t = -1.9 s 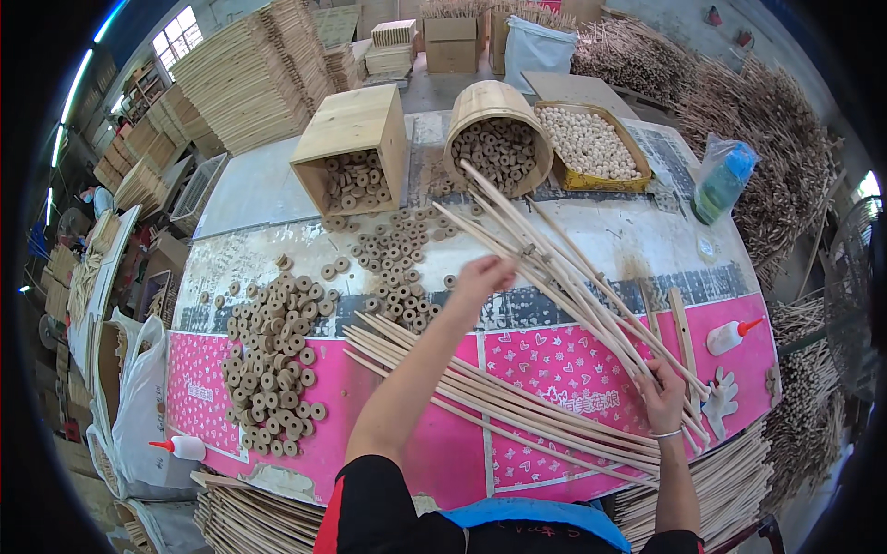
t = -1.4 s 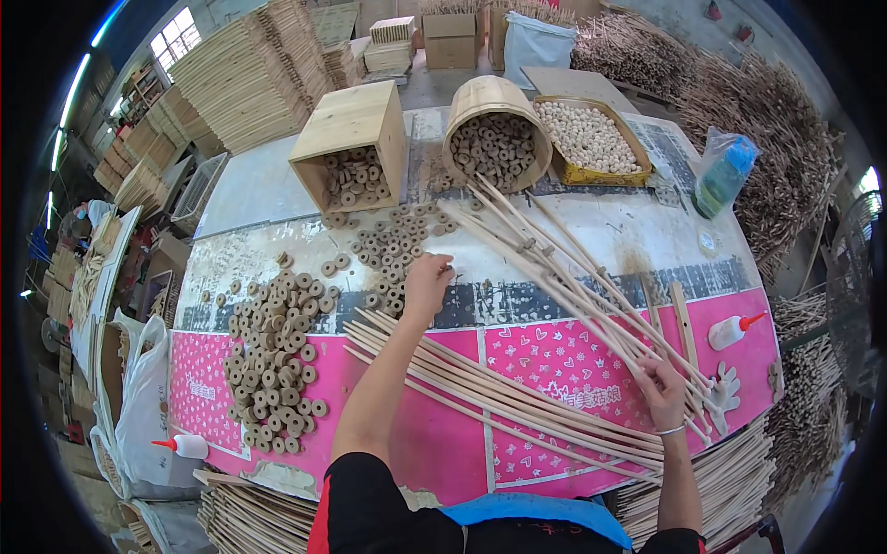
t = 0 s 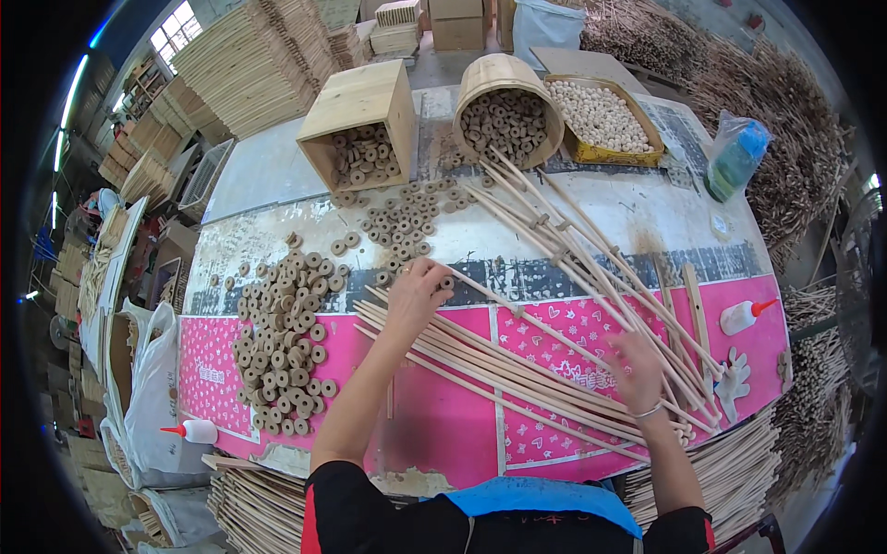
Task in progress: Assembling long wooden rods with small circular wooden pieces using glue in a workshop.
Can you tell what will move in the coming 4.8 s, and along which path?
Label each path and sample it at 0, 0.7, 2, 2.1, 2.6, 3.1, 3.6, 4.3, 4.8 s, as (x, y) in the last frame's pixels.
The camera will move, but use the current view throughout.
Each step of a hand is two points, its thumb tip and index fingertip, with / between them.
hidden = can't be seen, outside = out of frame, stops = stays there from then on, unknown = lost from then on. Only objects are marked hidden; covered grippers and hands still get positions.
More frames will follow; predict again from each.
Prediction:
long wooden rod: (561, 337) (589, 319) hidden hidden hidden hidden hidden hidden hidden
pair of long wooden rods: hidden (520, 373) (536, 322) (539, 320) (569, 284) hidden hidden hidden hidden
long wooden rod: hidden hidden hidden hidden hidden (543, 331) (555, 316) (578, 331) (578, 331)
left hand: (448, 291)/(447, 275) (445, 289)/(445, 278) (402, 252)/(400, 244) (416, 254)/(414, 245) (451, 266)/(455, 256) (406, 249)/(406, 233) (482, 277)/(487, 250) (426, 307)/(432, 294) (423, 304)/(429, 287)
right hand: (609, 359)/(608, 341) (560, 403)/(568, 382) (593, 370)/(591, 363) (594, 366)/(592, 360) (618, 338)/(615, 328) (607, 378)/(600, 360) (610, 359)/(605, 345) (560, 392)/(564, 383) (551, 400)/(557, 391)

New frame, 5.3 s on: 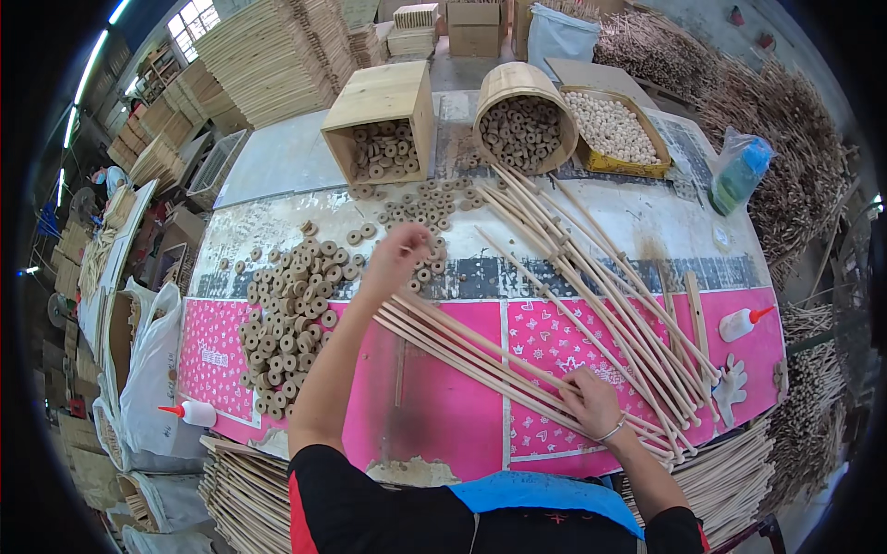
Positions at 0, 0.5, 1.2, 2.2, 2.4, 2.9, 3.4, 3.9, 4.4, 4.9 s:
long wooden rod: (520, 363) (544, 294) (561, 293) (532, 349) (532, 349) (532, 349) (532, 349) (537, 355) (589, 311) hidden
long wooden rod: (516, 374) (540, 316) (558, 305) (549, 308) (549, 308) (552, 310) (551, 316) (570, 304) hidden hidden
left hand: (423, 254)/(426, 239) (392, 231)/(398, 224) (492, 259)/(496, 258) (410, 202)/(418, 207) (407, 203)/(415, 208) (410, 204)/(419, 208) (410, 207)/(419, 213) (503, 278)/(508, 277) (505, 339)/(507, 331) (451, 349)/(454, 318)
right hand: (564, 391)/(568, 384) (595, 365)/(596, 360) (605, 355)/(604, 349) (603, 355)/(600, 340) (604, 356)/(599, 341) (604, 360)/(600, 347) (603, 365)/(598, 352) (562, 361)/(570, 340) (607, 348)/(609, 326) (565, 404)/(571, 368)

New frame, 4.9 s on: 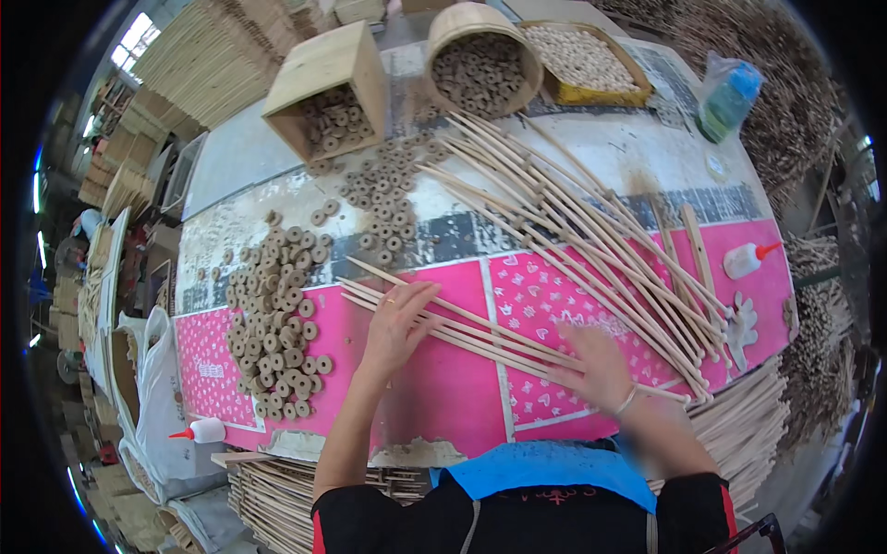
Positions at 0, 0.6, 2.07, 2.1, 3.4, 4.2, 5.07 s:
small bunch of long wooden rods: (499, 343) (497, 353) (537, 298) (540, 298) (566, 273) (576, 260) (534, 271)
left hand: (437, 318)/(435, 285) (411, 247)/(411, 227) (395, 205)/(408, 201) (395, 204)/(409, 200) (388, 189)/(384, 162) (462, 245)/(432, 208) (388, 144)/(400, 148)
right hand: (566, 362)/(568, 324) (554, 387)/(555, 369) (592, 372)/(587, 364) (593, 372)/(588, 364) (600, 343)/(606, 333) (595, 323)/(603, 314) (586, 340)/(600, 330)

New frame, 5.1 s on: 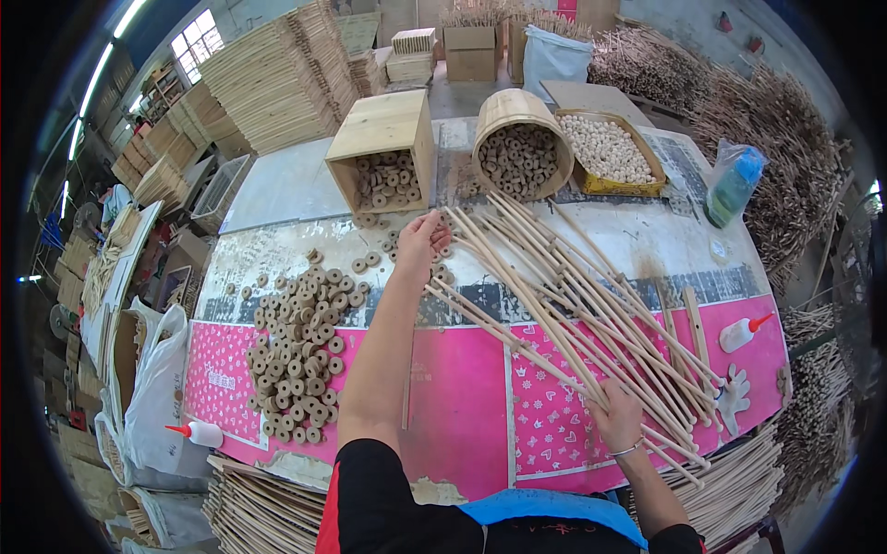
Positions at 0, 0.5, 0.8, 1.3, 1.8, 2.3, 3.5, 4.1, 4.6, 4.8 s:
bunch of wooden rods fitted with rings: (599, 305) (599, 305) (599, 305) (599, 305) (599, 305) (599, 305) (600, 293) (591, 301) (585, 295) (618, 325)
small bunch of long wooden rods: (547, 339) (549, 337) (551, 338) (577, 326) (564, 340) (538, 369) (584, 294) hidden hidden hidden
left hand: (433, 211)/(442, 216) (439, 196)/(445, 205) (450, 202)/(453, 209) (464, 259)/(461, 245) (425, 258)/(421, 251) (432, 228)/(443, 224) (526, 304)/(514, 280) (540, 340)/(525, 299) (567, 326)/(558, 295) (562, 322)/(562, 292)
right hand: (588, 402)/(601, 394) (589, 401)/(600, 393) (590, 399)/(600, 391) (598, 391)/(608, 382) (598, 395)/(609, 386) (594, 433)/(590, 430) (613, 328)/(624, 299) (615, 318)/(635, 289) (604, 346)/(622, 294) (596, 340)/(616, 299)

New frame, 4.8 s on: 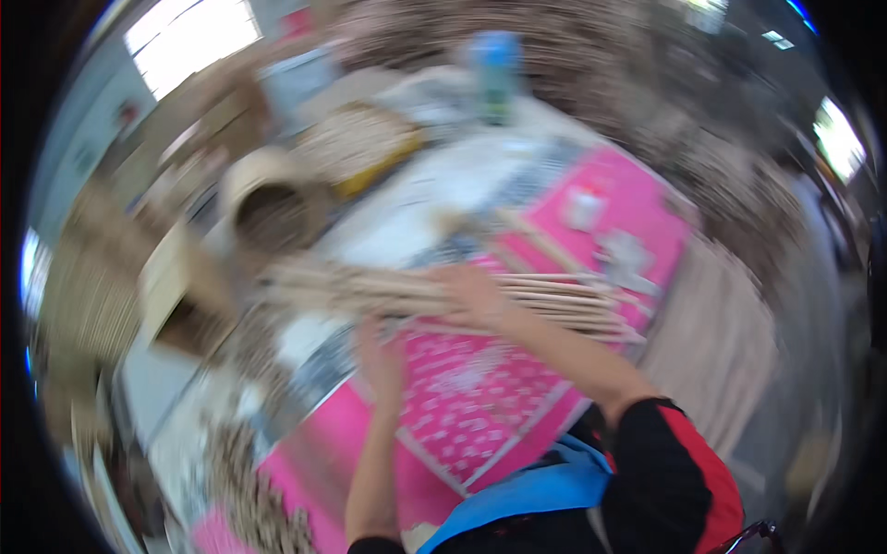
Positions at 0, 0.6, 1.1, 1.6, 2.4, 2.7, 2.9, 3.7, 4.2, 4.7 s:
bunch of wooden rods fitted with rings: (450, 294) (493, 306) stops
bundle of plain wooden rods: hidden hidden hidden (673, 343) (672, 347) (685, 351) (711, 344) (764, 349) (537, 392) (423, 461)
left hand: (396, 333)/(375, 310) (415, 329)/(392, 297) (407, 334)/(386, 304) (408, 332)/(384, 302) (405, 330)/(390, 300) (411, 329)/(389, 297) (465, 320)/(436, 279) (760, 383)/(771, 318) (499, 414)/(524, 381) (399, 478)/(408, 452)
right hand: (441, 321)/(429, 275) (653, 350)/(677, 351) (650, 348)/(667, 353) (649, 346)/(662, 352) (663, 351)/(662, 355) (679, 353)/(677, 351) (693, 356)/(692, 350) (720, 384)/(725, 330) (556, 491)/(539, 466) (506, 455)/(499, 433)

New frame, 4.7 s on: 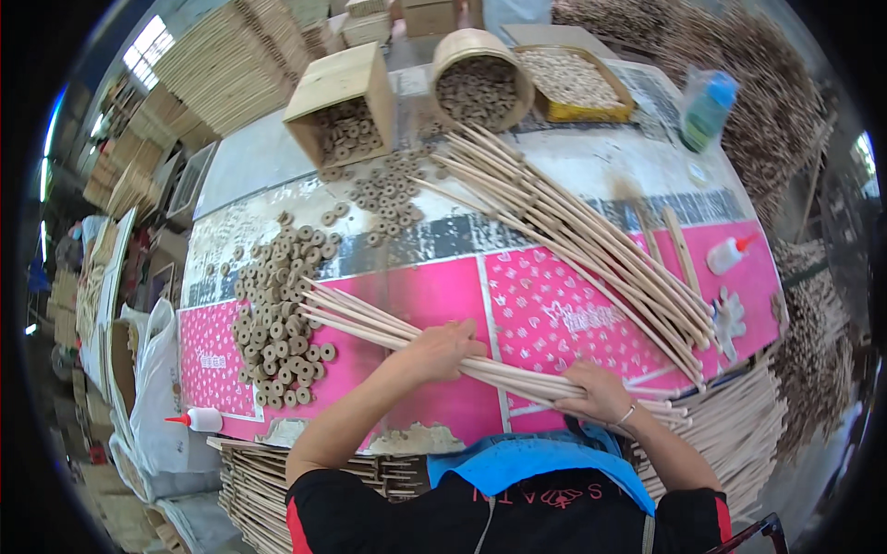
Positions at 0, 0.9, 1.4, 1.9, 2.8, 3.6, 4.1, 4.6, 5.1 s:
bundle of plain wooden rods: (485, 368) (474, 350) stops
handful of pale wooden rods: hidden (535, 241) (548, 245) (543, 240) (507, 189) (519, 228) (527, 216) (526, 219) (539, 228)
left hand: (454, 369)/(482, 351) (420, 225)/(423, 206) (402, 198)/(411, 191) (405, 194)/(415, 193) (418, 207)/(416, 197) (364, 171)/(373, 171) (459, 177)/(463, 188) (386, 164)/(386, 156) (407, 226)/(411, 213)
right hand: (560, 406)/(566, 384) (611, 337)/(608, 324) (615, 342)/(610, 330) (612, 335)/(607, 324) (572, 274)/(568, 263) (600, 319)/(597, 310) (597, 304)/(593, 292) (603, 309)/(599, 296) (608, 317)/(604, 303)

